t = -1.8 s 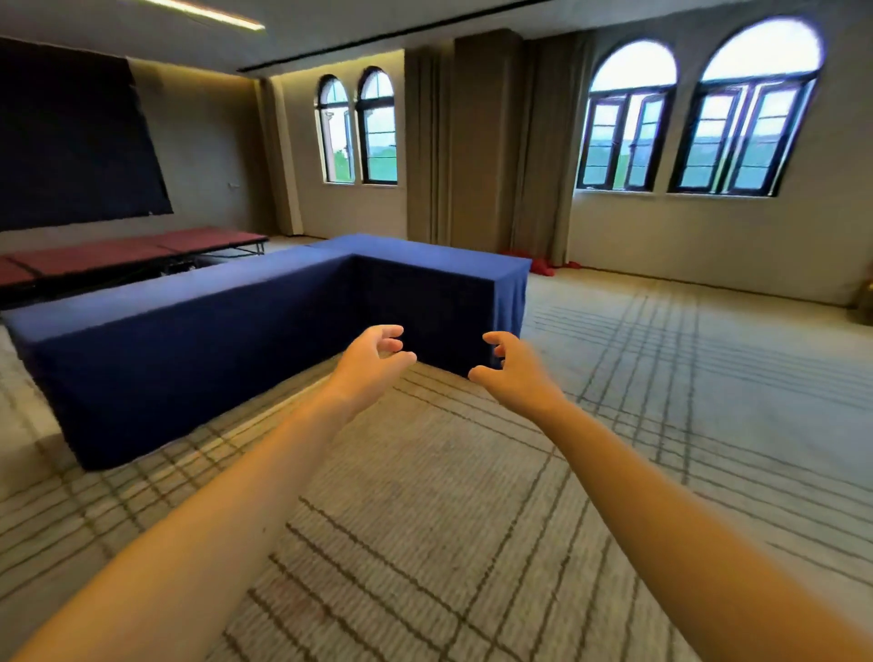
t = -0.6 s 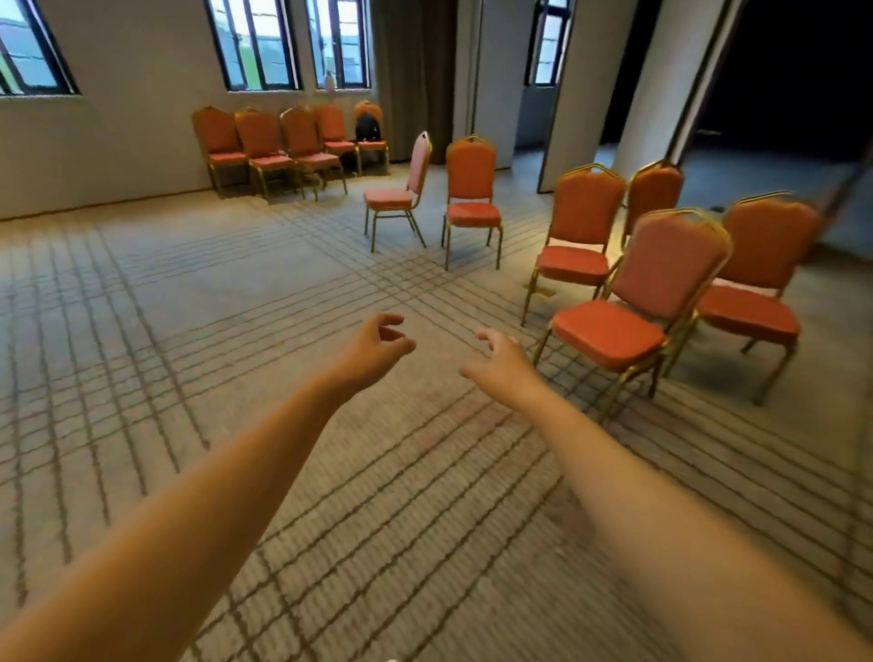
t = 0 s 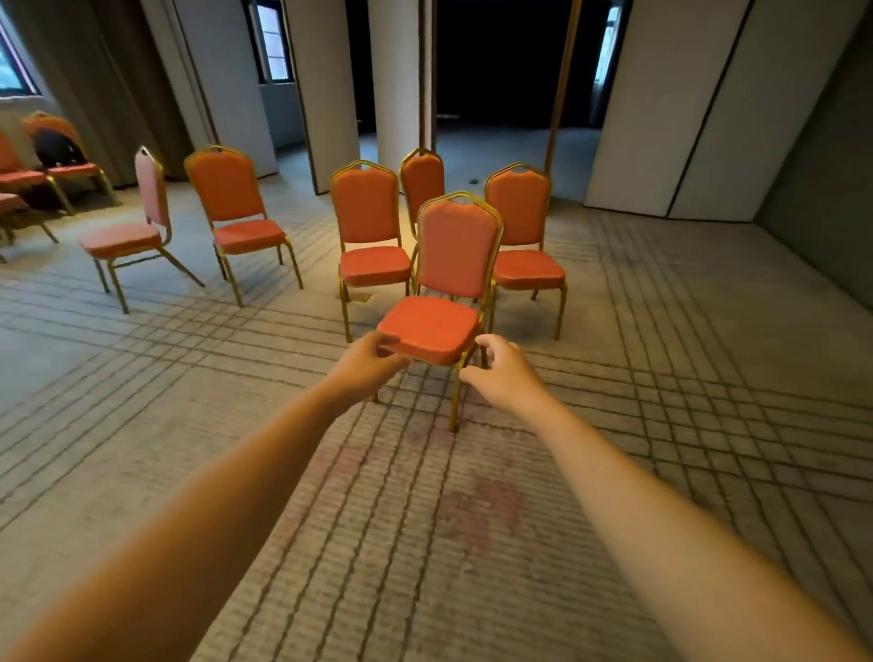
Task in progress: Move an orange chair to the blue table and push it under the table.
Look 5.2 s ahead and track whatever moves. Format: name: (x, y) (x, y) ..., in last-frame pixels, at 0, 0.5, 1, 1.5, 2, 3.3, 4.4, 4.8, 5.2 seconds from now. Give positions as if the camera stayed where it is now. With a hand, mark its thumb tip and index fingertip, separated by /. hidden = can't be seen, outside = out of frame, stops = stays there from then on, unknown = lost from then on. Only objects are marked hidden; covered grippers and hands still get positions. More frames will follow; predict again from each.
left hand: (410, 355)/(399, 338) (462, 303)/(452, 297) (478, 265)/(464, 264) (452, 247)/(442, 249) (428, 253)/(419, 259) (411, 310)/(404, 321) (396, 332)/(397, 348) (396, 328)/(403, 343) (396, 331)/(405, 346)
right hand: (459, 366)/(476, 335) (496, 308)/(507, 294) (515, 258)/(516, 248) (480, 241)/(480, 237) (452, 246)/(449, 243) (432, 287)/(428, 289) (428, 297)/(433, 302) stops

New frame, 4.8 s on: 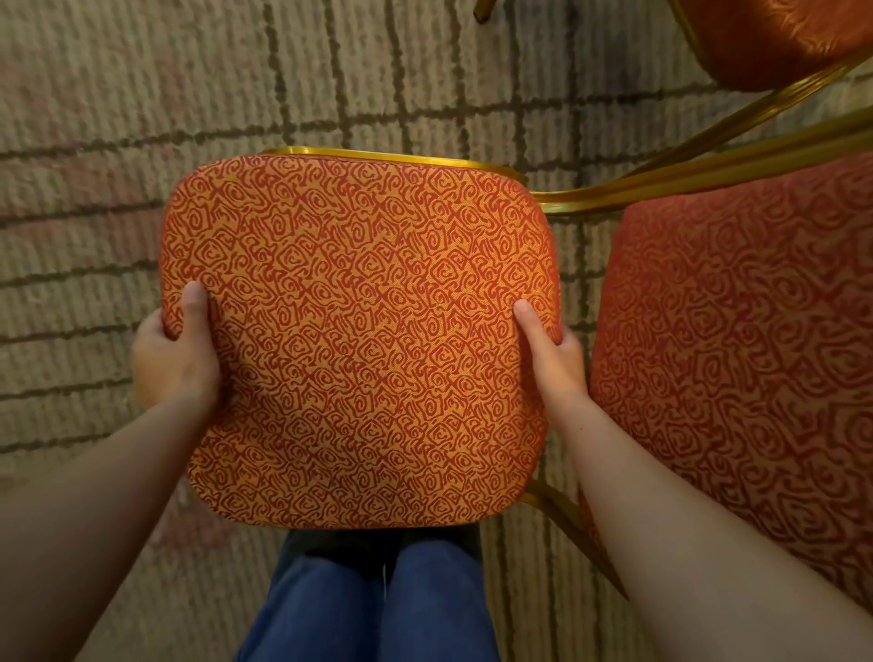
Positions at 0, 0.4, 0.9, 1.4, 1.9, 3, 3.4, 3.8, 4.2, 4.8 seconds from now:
orange chair with gold frame: (409, 344) (406, 335) (404, 332) (412, 342) (435, 371) hidden hidden hidden hidden hidden
left hand: (187, 282)/(200, 317) (192, 281)/(206, 326) (193, 278)/(210, 335) (181, 282)/(197, 327) (28, 273)/(96, 345) unknown
right hand: (515, 305)/(523, 311) (520, 297)/(513, 323) (520, 297)/(514, 326) (528, 291)/(522, 317) (632, 287)/(583, 319) unknown

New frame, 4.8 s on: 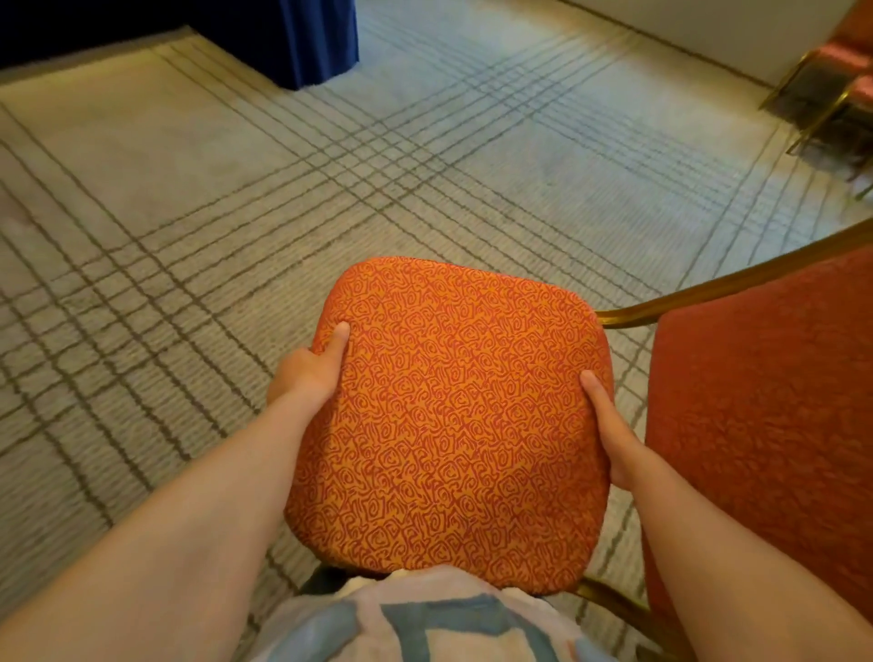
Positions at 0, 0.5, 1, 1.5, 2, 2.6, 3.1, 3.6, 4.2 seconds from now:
orange chair with gold frame: (491, 423) (452, 254) (458, 140) (478, 75) (473, 20) outside outside outside outside
left hand: (344, 325)/(315, 366) (351, 161)/(325, 209) (374, 66)/(351, 112) (405, 14)/(385, 55) outside/(398, 7) outside outside outside outside
right hand: (582, 373)/(564, 387) (518, 231)/(500, 255) (514, 114)/(503, 135) (520, 51)/(513, 77) outside/(503, 31) outside outside outside outside

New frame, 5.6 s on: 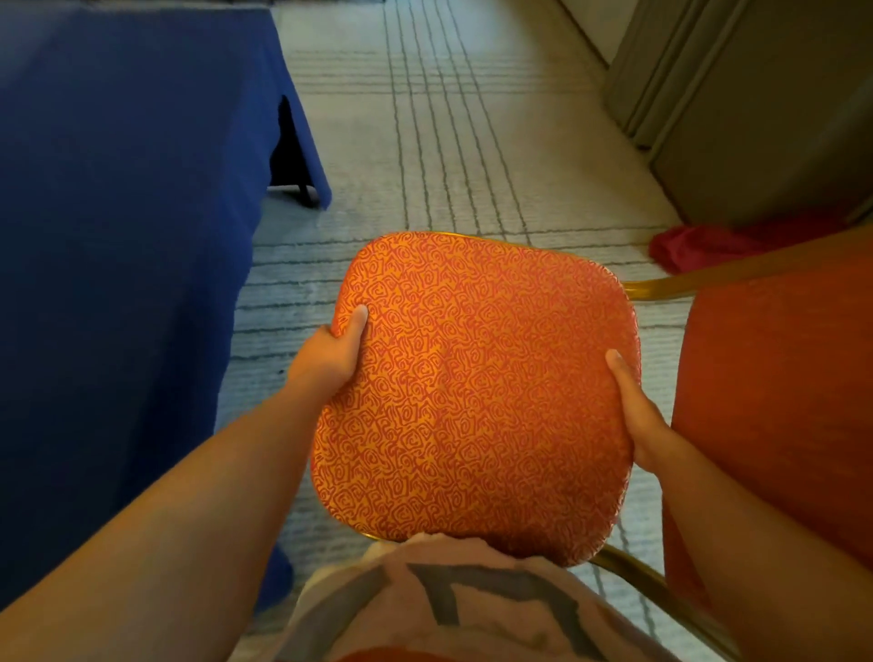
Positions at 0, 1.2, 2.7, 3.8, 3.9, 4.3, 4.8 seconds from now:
orange chair with gold frame: (513, 396) (422, 103) (367, 145) (369, 160) stops
left hand: (366, 306)/(348, 344) (321, 41)/(314, 97) (302, 113)/(299, 140) (313, 134)/(297, 141) (320, 133)/(304, 138) (337, 99)/(326, 108) (366, 46)/(356, 56)
right hand: (607, 354)/(585, 376) (458, 46)/(462, 85) (388, 104)/(394, 133) (386, 142)/(402, 148) (383, 132)/(399, 145) (376, 103)/(387, 114) (391, 35)/(394, 44)

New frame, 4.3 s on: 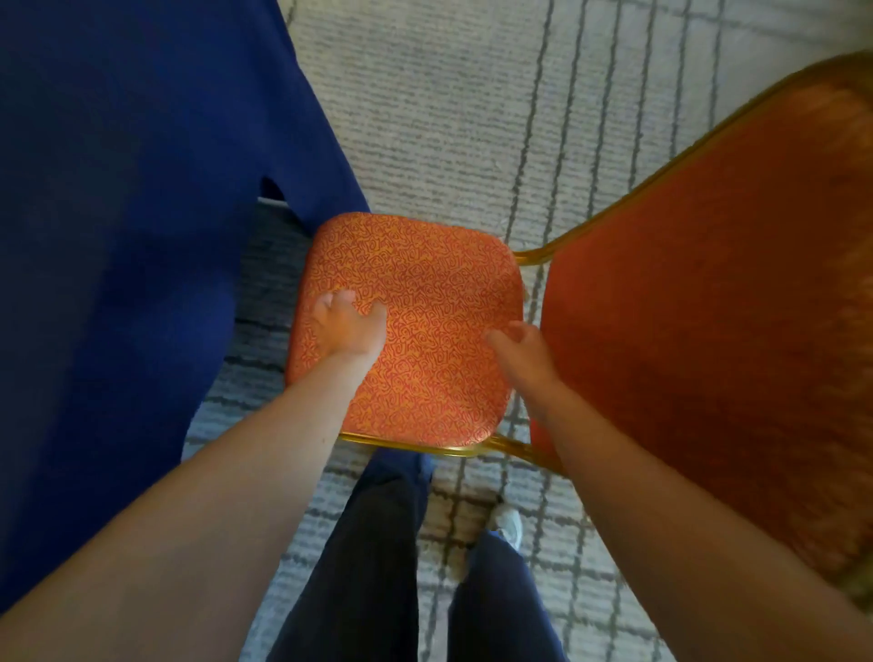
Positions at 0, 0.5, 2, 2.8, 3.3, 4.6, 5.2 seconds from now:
orange chair with gold frame: (436, 338) (436, 338) (436, 338) (436, 338) (436, 338) (454, 325) (440, 327)
left hand: (378, 301)/(351, 294) (473, 435)/(430, 393) outside outside (639, 283)/(660, 303) (568, 424)/(567, 477) (538, 437)/(536, 483)
right hand: (477, 331)/(499, 324) (593, 436)/(590, 400) outside outside (688, 186)/(674, 190) (598, 252)/(596, 233) (574, 249)/(581, 228)

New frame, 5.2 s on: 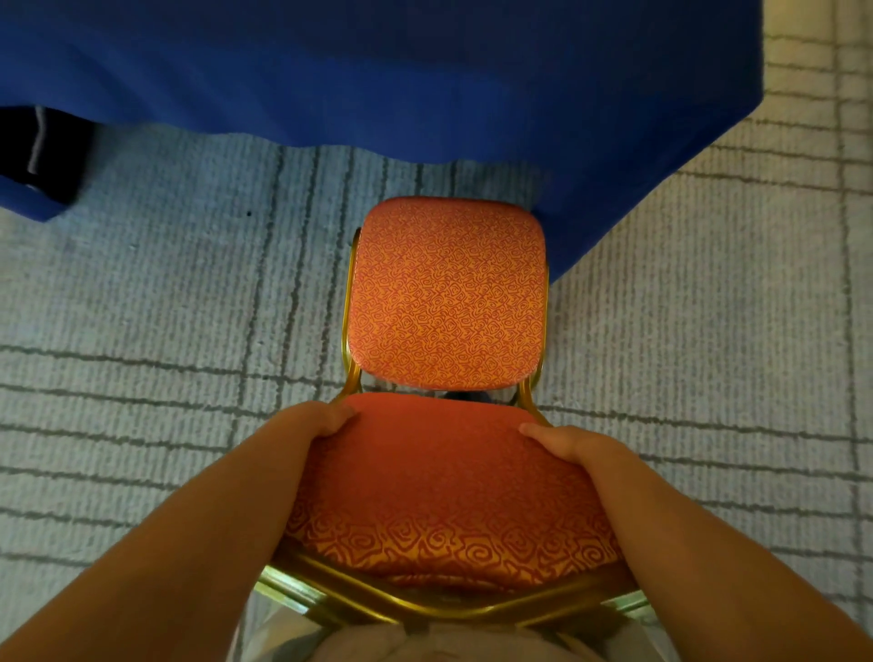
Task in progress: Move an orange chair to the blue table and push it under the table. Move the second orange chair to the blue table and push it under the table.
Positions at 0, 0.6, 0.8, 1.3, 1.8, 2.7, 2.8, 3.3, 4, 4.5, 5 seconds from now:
orange chair with gold frame: (446, 328) (443, 210) (450, 176) (453, 180) (446, 176) (436, 141) (429, 130) (337, 47) (337, 47) hidden hidden
left hand: (355, 403)/(320, 410) (360, 247)/(325, 266) (373, 192)/(336, 218) (378, 147)/(348, 178) (369, 141)/(332, 159) (364, 116)/(340, 125) (365, 103)/(341, 112) (275, 11)/(273, 45) outside outside outside
right hand: (518, 422)/(544, 436) (521, 257)/(539, 285) (527, 206)/(541, 237) (523, 181)/(545, 205) (519, 179)/(534, 181) (498, 151)/(518, 168) (481, 138)/(494, 158) (344, 15)/(379, 40) outside outside outside

